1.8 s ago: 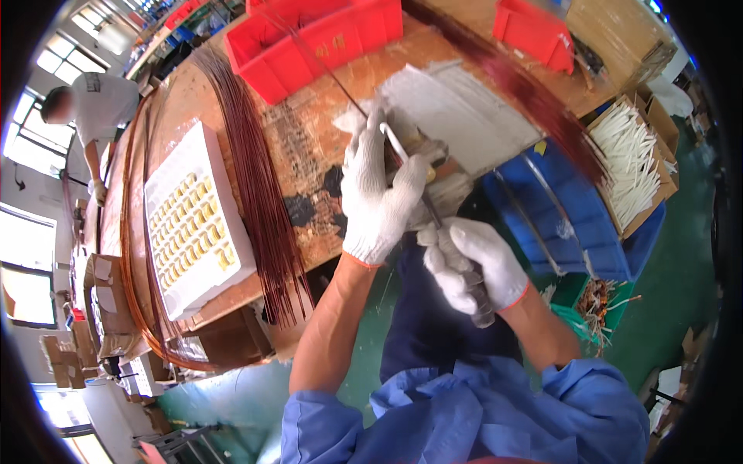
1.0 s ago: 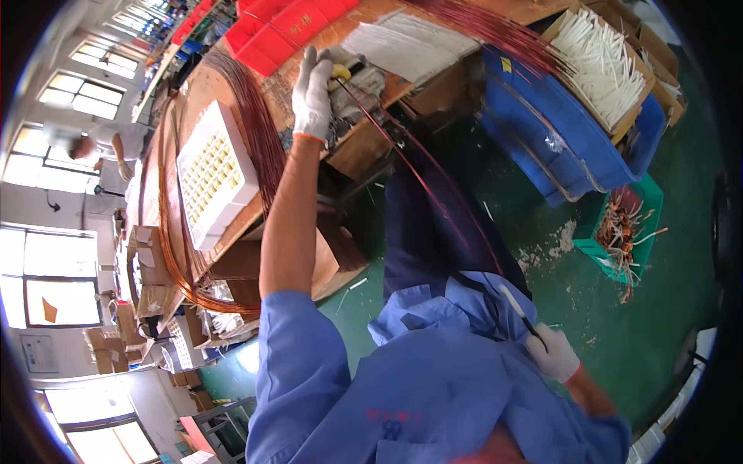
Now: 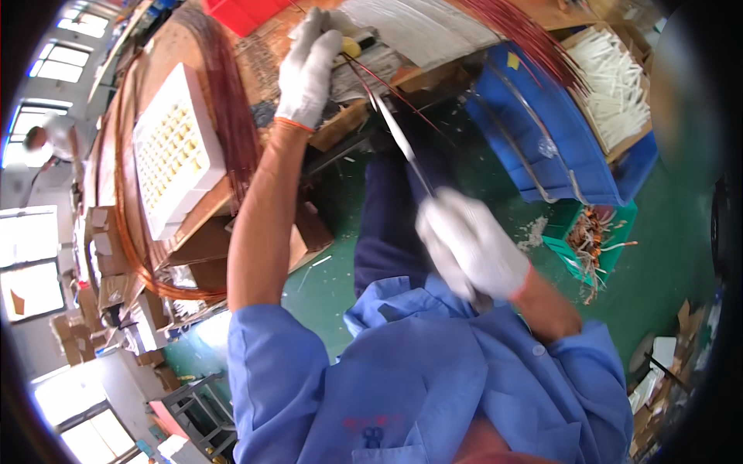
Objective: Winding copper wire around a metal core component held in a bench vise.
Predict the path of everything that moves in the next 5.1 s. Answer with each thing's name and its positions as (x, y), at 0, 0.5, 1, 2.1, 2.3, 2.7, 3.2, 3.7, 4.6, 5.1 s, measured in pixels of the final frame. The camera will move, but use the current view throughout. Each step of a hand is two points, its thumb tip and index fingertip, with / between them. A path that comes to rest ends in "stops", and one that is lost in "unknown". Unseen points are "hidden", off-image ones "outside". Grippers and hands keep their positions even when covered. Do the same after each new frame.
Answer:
hook tool with white tip: (423, 181) (534, 352) (376, 74) (328, 328) (388, 234) (414, 116) (401, 88) (478, 289) (438, 196) (396, 95)
long copper wire strand: (369, 88) (387, 96) (371, 87) (320, 84) (317, 59) (330, 49) (338, 48) (404, 132) (316, 39) (316, 14)
left hand: (331, 35)/(321, 13) (343, 34)/(363, 28) (329, 56)/(343, 48) (279, 85)/(321, 83) (239, 73)/(267, 47) (241, 9)/outside (243, 7)/outside (111, 97)/(129, 106) outside outside
right hand: (433, 226)/(436, 246) (533, 361)/(534, 368) (385, 114)/(403, 77) (351, 317)/(340, 280) (375, 265)/(386, 230) (419, 137)/(417, 156) (408, 123)/(416, 119) (475, 306)/(472, 316) (444, 228)/(446, 254) (407, 116)/(409, 137)

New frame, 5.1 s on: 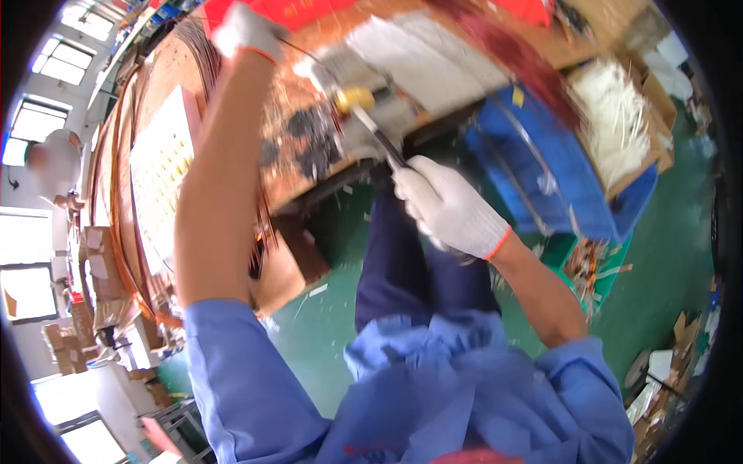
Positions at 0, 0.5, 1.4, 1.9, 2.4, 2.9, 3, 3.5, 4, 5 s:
hook tool with white tip: (390, 152) (424, 445) (376, 200) (478, 414) (363, 146) (469, 343) (496, 390) (362, 169) (473, 323) (349, 147)
long copper wire strand: (304, 52) (377, 376) (259, 49) (280, 62) (302, 77) (417, 221) (436, 264) (316, 83) (434, 199) (294, 93)
left hand: (236, 9)/(268, 8) (383, 138)/(346, 70) (92, 52)/(105, 38) (338, 2)/(365, 28) (278, 0)/(292, 11) (348, 102)/(344, 35) (414, 132)/(420, 94) outside/(297, 5) (384, 100)/(365, 52) outside/(318, 17)
right hand: (402, 176)/(404, 196) outside/(443, 458) (382, 225)/(384, 249) (488, 431)/(482, 426) (370, 169)/(374, 198) (491, 371)/(489, 385) (497, 404)/(493, 414) (370, 198)/(367, 226) (476, 346)/(478, 364) (352, 164)/(349, 194)

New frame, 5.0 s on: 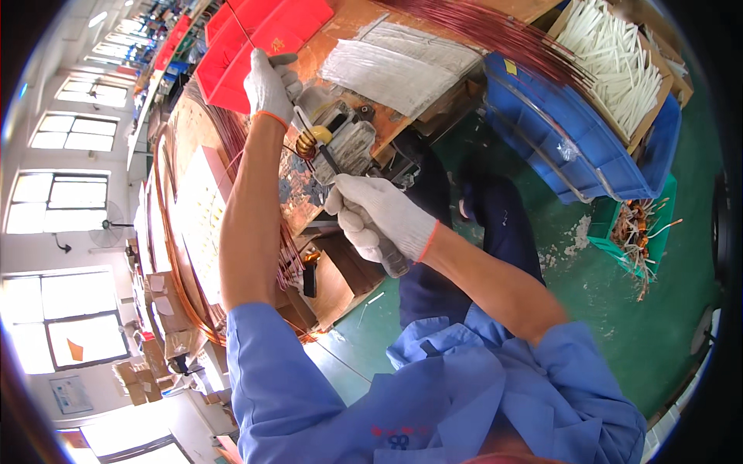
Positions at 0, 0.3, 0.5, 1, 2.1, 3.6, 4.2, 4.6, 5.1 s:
hook tool with white tip: (336, 171) (361, 214) (445, 285) (383, 231) (499, 350) (387, 232) (484, 333) (482, 274) (405, 206)
long copper wire strand: (295, 126) (306, 119) (338, 349) (299, 109) (344, 163) (305, 112) (251, 141) (280, 142) (299, 130)
left hand: (257, 49)/(293, 55) (301, 37)/(311, 61) (389, 174)/(384, 122) (257, 26)/(289, 36) (421, 270)/(411, 236) (281, 27)/(297, 44) (421, 220)/(409, 169) (457, 49)/(441, 58) (245, 123)/(269, 124)
right hand: (341, 185)/(344, 211) (382, 233)/(381, 268) (461, 315)/(467, 343) (401, 247)/(406, 277) (506, 358)/(508, 372) (406, 252)/(411, 284) (489, 339)/(489, 366) (489, 297)/(486, 314) (409, 233)/(417, 248)

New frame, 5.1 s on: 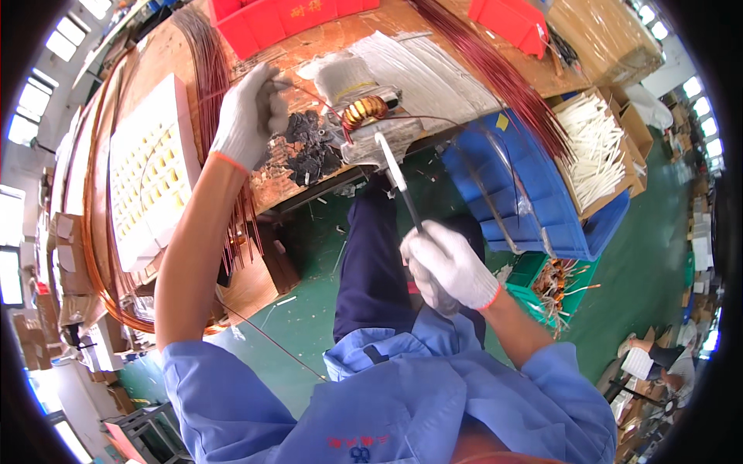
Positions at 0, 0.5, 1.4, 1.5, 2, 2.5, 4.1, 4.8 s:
hook tool with white tip: (413, 213) (407, 158) (472, 351) (471, 385) (489, 338) (395, 153) (437, 313) (386, 197)
long copper wire strand: (316, 97) (333, 68) (388, 187) (392, 209) (308, 98) (275, 43) (354, 93) (321, 87)
left hand: (263, 63)/(284, 77) (272, 33)/(283, 31) (355, 170)/(285, 131) (410, 172)/(323, 130) (250, 69)/(248, 50) (326, 37)/(318, 16) outside (312, 3)/(320, 14)
right hand: (413, 241)/(413, 258) (407, 200)/(419, 192) (469, 382)/(470, 379) (475, 401)/(479, 397) (485, 362)/(489, 362) (401, 182)/(406, 201) (443, 340)/(442, 351) (390, 222)/(375, 243)

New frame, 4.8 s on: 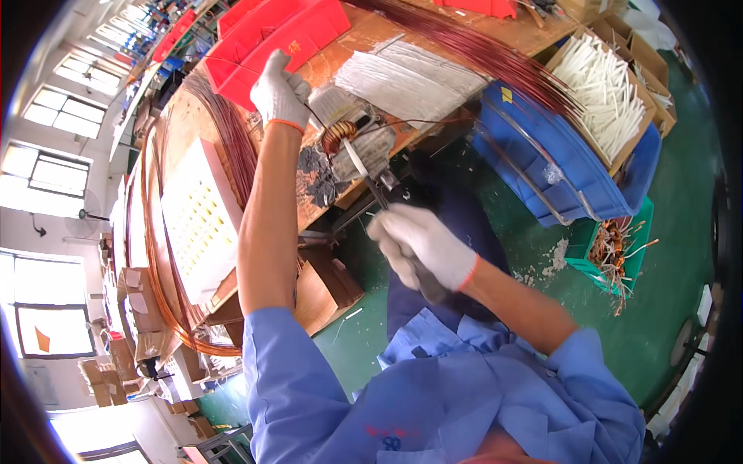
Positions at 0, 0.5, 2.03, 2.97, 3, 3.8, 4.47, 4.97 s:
hook tool with white tip: (378, 196) (449, 289) (520, 319) (548, 354) (552, 340) (378, 222) (396, 231) (392, 232)
long copper wire strand: (313, 116) (376, 177) (325, 115) (484, 232) (485, 180) (340, 146) (319, 102) (355, 150)
left hand: (276, 51)/(289, 57) (249, 130)/(218, 102) (311, 13)/(328, 41) (443, 198)/(416, 162) (451, 179)/(424, 146) (314, 52)/(307, 76) (295, 17)/(313, 37) (354, 88)/(349, 67)
right hand: (387, 217)/(379, 238) (453, 325)/(457, 339) (521, 343)/(512, 351) (545, 368)/(542, 379) (554, 358)/(550, 369) (378, 230)/(377, 254) (412, 256)/(414, 281) (410, 260)/(411, 286)

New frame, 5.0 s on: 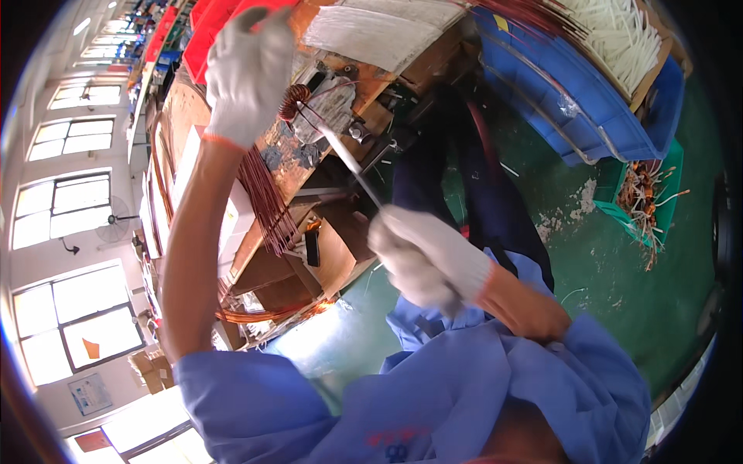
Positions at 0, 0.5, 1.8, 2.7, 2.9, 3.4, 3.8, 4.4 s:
hook tool with white tip: (371, 194) (456, 230) (450, 172) (417, 53) (411, 113) (399, 166) (458, 111) (427, 134)
long copper wire strand: (313, 116) (310, 71) (544, 88) (402, 39) (408, 35) (269, 77) (269, 123) (281, 130)
yellow ring core: (295, 101) (295, 101) hidden hidden hidden hidden (306, 83) (313, 86)
metal vise handle: hidden hidden hidden (387, 113) (362, 144) (370, 151) (386, 128) (384, 140)
left hand: (304, 50)/(302, 29) outside (372, 59)/(333, 58) (380, 66)/(342, 64) (363, 66)/(342, 69) (290, 53)/(303, 52) (285, 81)/(297, 64) (292, 87)/(305, 72)
right hand: (395, 223)/(395, 252) (465, 256)/(467, 275) (448, 201)/(453, 194) (393, 83)/(395, 84) (349, 144)/(352, 141) (372, 173)/(375, 163) (418, 113)/(399, 115) (394, 141)/(385, 143)

